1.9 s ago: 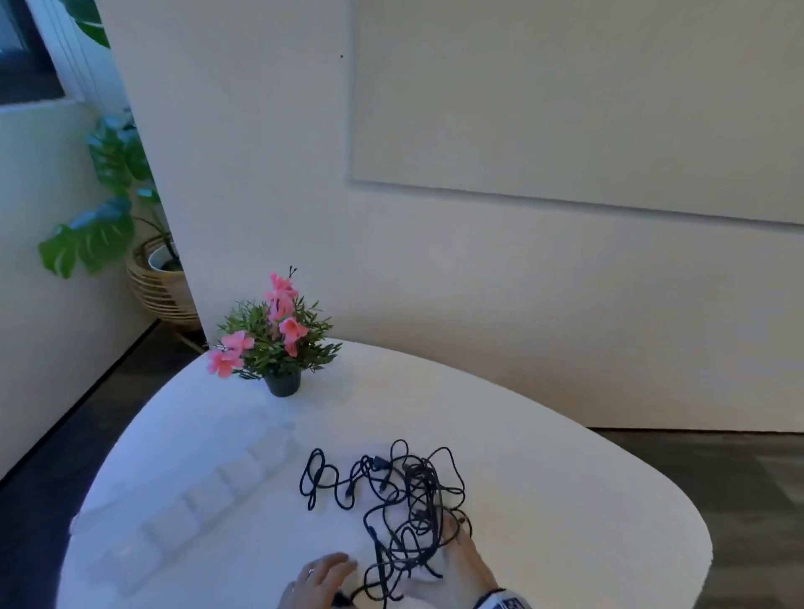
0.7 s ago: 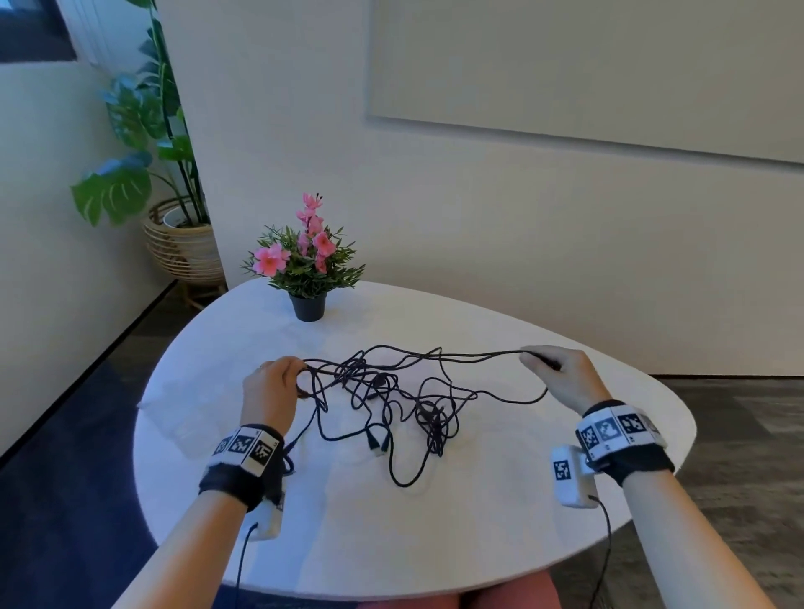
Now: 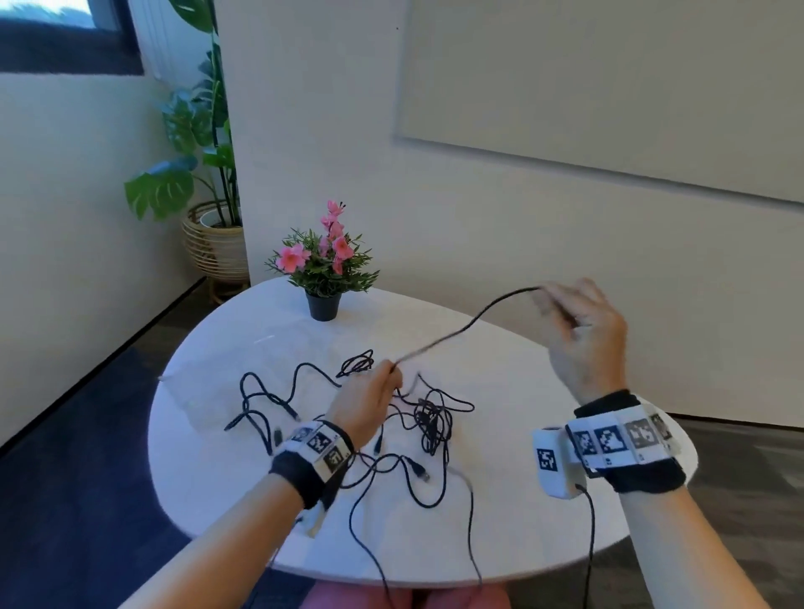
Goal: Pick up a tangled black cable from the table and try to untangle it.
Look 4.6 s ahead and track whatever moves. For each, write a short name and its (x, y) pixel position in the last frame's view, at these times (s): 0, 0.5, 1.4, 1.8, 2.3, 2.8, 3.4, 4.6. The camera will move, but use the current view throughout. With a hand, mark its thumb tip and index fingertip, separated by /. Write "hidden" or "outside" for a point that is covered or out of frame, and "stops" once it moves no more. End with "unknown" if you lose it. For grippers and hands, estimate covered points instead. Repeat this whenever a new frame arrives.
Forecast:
black cable: (465, 328) (507, 336) (469, 331) (503, 327) (553, 321) (530, 305) (549, 304) (449, 322)
tangled bunch of black cables: (389, 421) (404, 434) (409, 444) (398, 439) (410, 441) (394, 428) (393, 464) (393, 464)
left hand: (395, 374)/(397, 381) (391, 349)/(399, 350) (370, 347)/(376, 354) (377, 413)/(360, 414) (395, 503)/(386, 478) (364, 422)/(355, 391) (456, 434)/(452, 358) (400, 374)/(412, 381)
right hand: (538, 294)/(537, 284) (659, 334)/(668, 316) (579, 328)/(559, 338) (591, 317)/(567, 320) (658, 314)/(638, 310) (623, 308)/(601, 305) (667, 297)/(641, 293) (497, 304)/(478, 312)

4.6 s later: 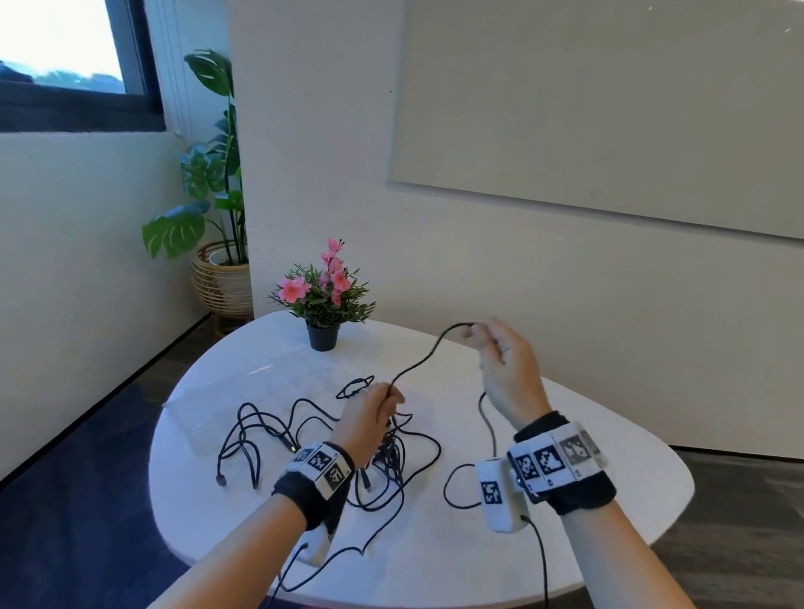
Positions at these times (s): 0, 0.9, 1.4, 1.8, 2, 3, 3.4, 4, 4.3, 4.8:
black cable: (437, 345) (500, 364) (403, 376) (434, 354) (452, 365) (397, 423) (395, 385) (320, 444) (360, 421) (326, 408)
left hand: (392, 395)/(403, 402) (309, 366)/(312, 379) (390, 369)/(400, 384) (363, 367)/(369, 393) (376, 384)/(385, 402) (371, 392)/(385, 418) (368, 387)/(375, 412) (266, 378)/(280, 386) (349, 412)/(348, 452) (292, 377)/(325, 390)
right hand: (475, 325)/(459, 333) (668, 357)/(647, 347) (406, 390)/(393, 393) (498, 352)/(485, 374) (525, 356)/(510, 376) (412, 410)/(406, 429) (426, 388)/(420, 397) (358, 448)/(354, 475) (372, 398)/(364, 407) (367, 436)/(358, 452)

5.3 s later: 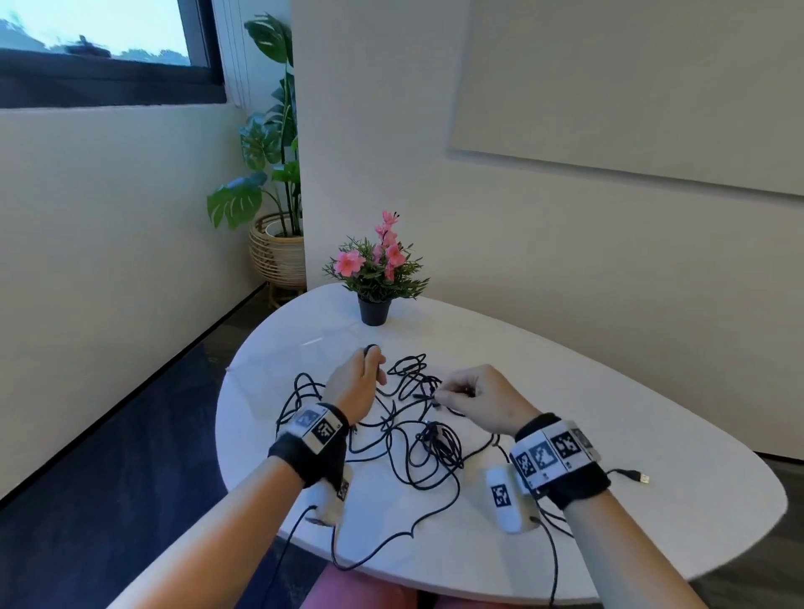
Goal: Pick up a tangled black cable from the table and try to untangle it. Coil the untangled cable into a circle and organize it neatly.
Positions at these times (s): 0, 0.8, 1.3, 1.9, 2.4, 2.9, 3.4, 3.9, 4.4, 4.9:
black cable: (400, 392) (392, 372) (404, 393) (388, 365) (382, 386) (383, 366) (329, 385) (392, 388) (367, 376) (359, 389)
left hand: (374, 345)/(385, 362) (381, 354)/(407, 360) (394, 360)/(400, 383) (380, 340)/(403, 346) (355, 349)/(362, 372) (386, 348)/(393, 367) (303, 341)/(323, 350) (409, 393)/(399, 417) (355, 343)/(386, 353) (360, 349)/(369, 367)
right hand: (435, 392)/(433, 404) (420, 380)/(417, 391) (419, 400)/(415, 413) (430, 377)/(418, 387) (424, 378)/(421, 384) (435, 352)/(430, 360) (391, 422)/(374, 428) (414, 354)/(408, 354) (391, 404)/(377, 409) (392, 428)/(373, 432)

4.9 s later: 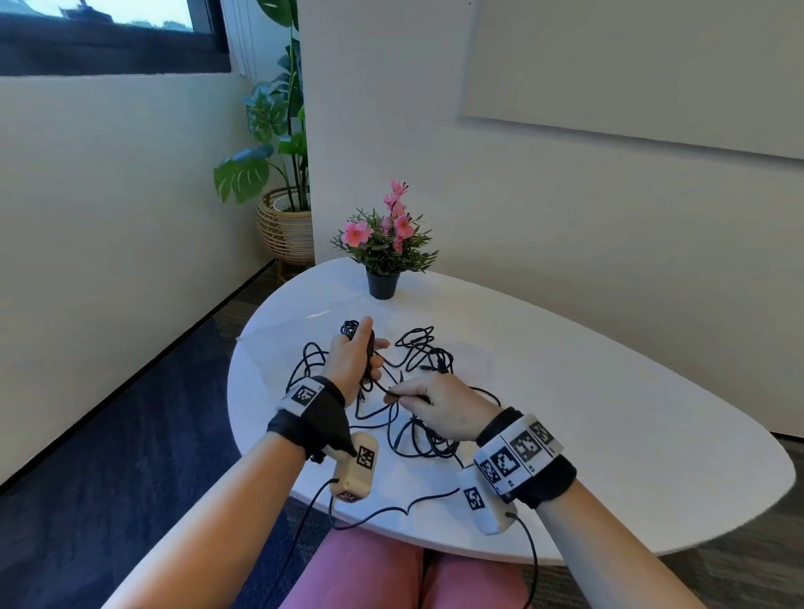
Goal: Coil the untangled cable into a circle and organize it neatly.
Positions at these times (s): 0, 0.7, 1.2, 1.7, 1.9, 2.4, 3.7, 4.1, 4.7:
black cable: (367, 355) (359, 351) (389, 357) (409, 365) (407, 368) (424, 361) (432, 362) (448, 357) (426, 360)
left hand: (368, 317)/(376, 335) (351, 313)/(365, 320) (389, 329)/(398, 343) (408, 351)/(410, 360) (404, 344)/(411, 364) (410, 353)/(430, 353) (377, 353)/(388, 333) (407, 331)/(390, 319) (414, 348)/(431, 350)
right hand: (399, 393)/(380, 397) (395, 400)/(375, 405) (410, 340)/(406, 333) (414, 350)/(407, 362) (416, 350)/(407, 362) (435, 338)/(430, 354) (439, 335)/(435, 336) (456, 329)/(458, 335) (438, 341)/(432, 337)

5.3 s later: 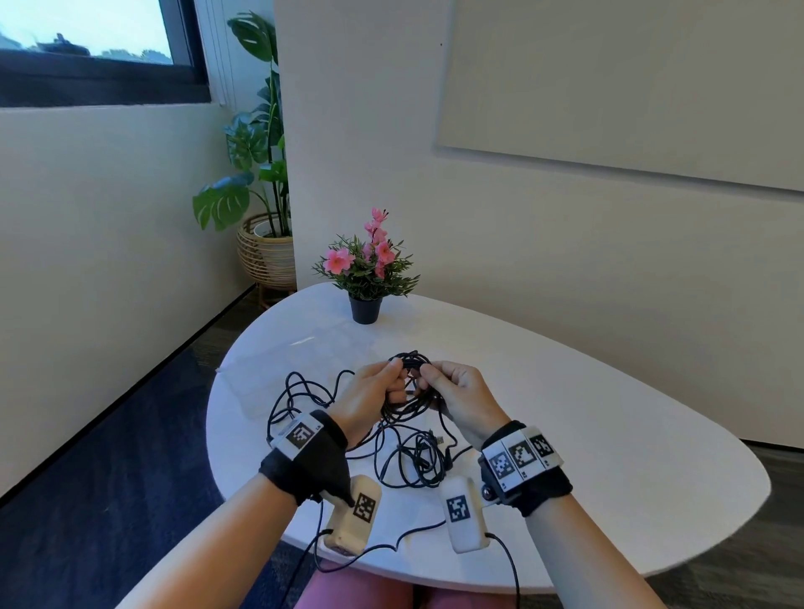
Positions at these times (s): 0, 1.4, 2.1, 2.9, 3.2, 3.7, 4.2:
black cable: (410, 387) (415, 372) (408, 369) (409, 362) (426, 360) (426, 348) (372, 399)
left hand: (397, 359)/(407, 375) (377, 362)/(388, 376) (303, 313)/(317, 298) (396, 347)/(408, 336) (391, 370)/(390, 400) (359, 332)/(373, 355) (327, 333)/(347, 343)
right hand: (422, 367)/(419, 384) (512, 336)/(497, 340) (499, 362)/(494, 380) (417, 350)/(415, 365) (459, 346)/(456, 368) (504, 344)/(487, 350) (424, 428)/(412, 436)

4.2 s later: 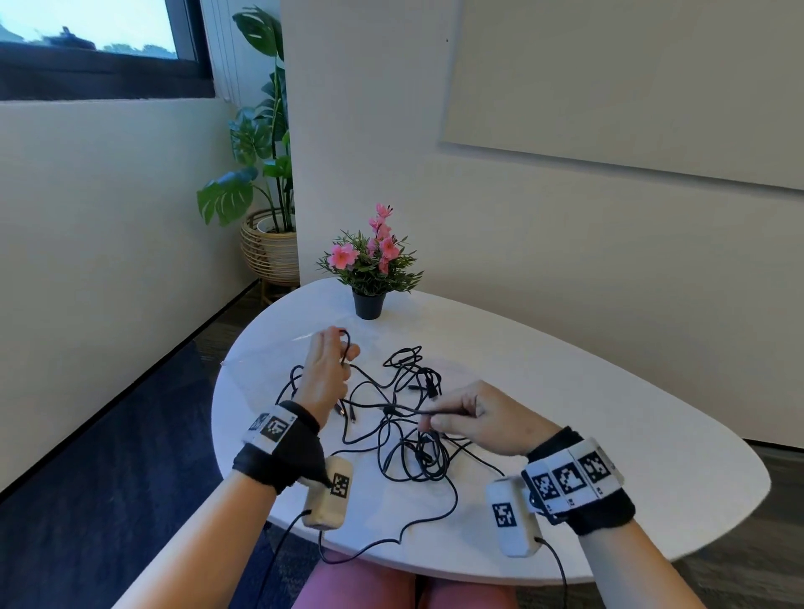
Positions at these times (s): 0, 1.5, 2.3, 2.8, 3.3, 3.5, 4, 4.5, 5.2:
black cable: (377, 392) (399, 408) (363, 399) (415, 387) (371, 387) (395, 400) (410, 407) (409, 404) (397, 403)
left hand: (333, 326)/(352, 336) (385, 361)/(419, 418) (360, 333)/(365, 345) (430, 380)/(433, 406) (361, 340)/(382, 359) (400, 360)/(397, 396) (414, 430)/(418, 427) (435, 402)/(418, 393) (423, 408)/(398, 430)
right hand: (429, 421)/(416, 428) (407, 393)/(406, 388) (382, 465)/(365, 458) (428, 369)/(435, 373) (388, 458)/(370, 448) (392, 430)/(392, 440) (412, 399)/(409, 391) (425, 384)/(419, 378) (435, 372)/(433, 383)

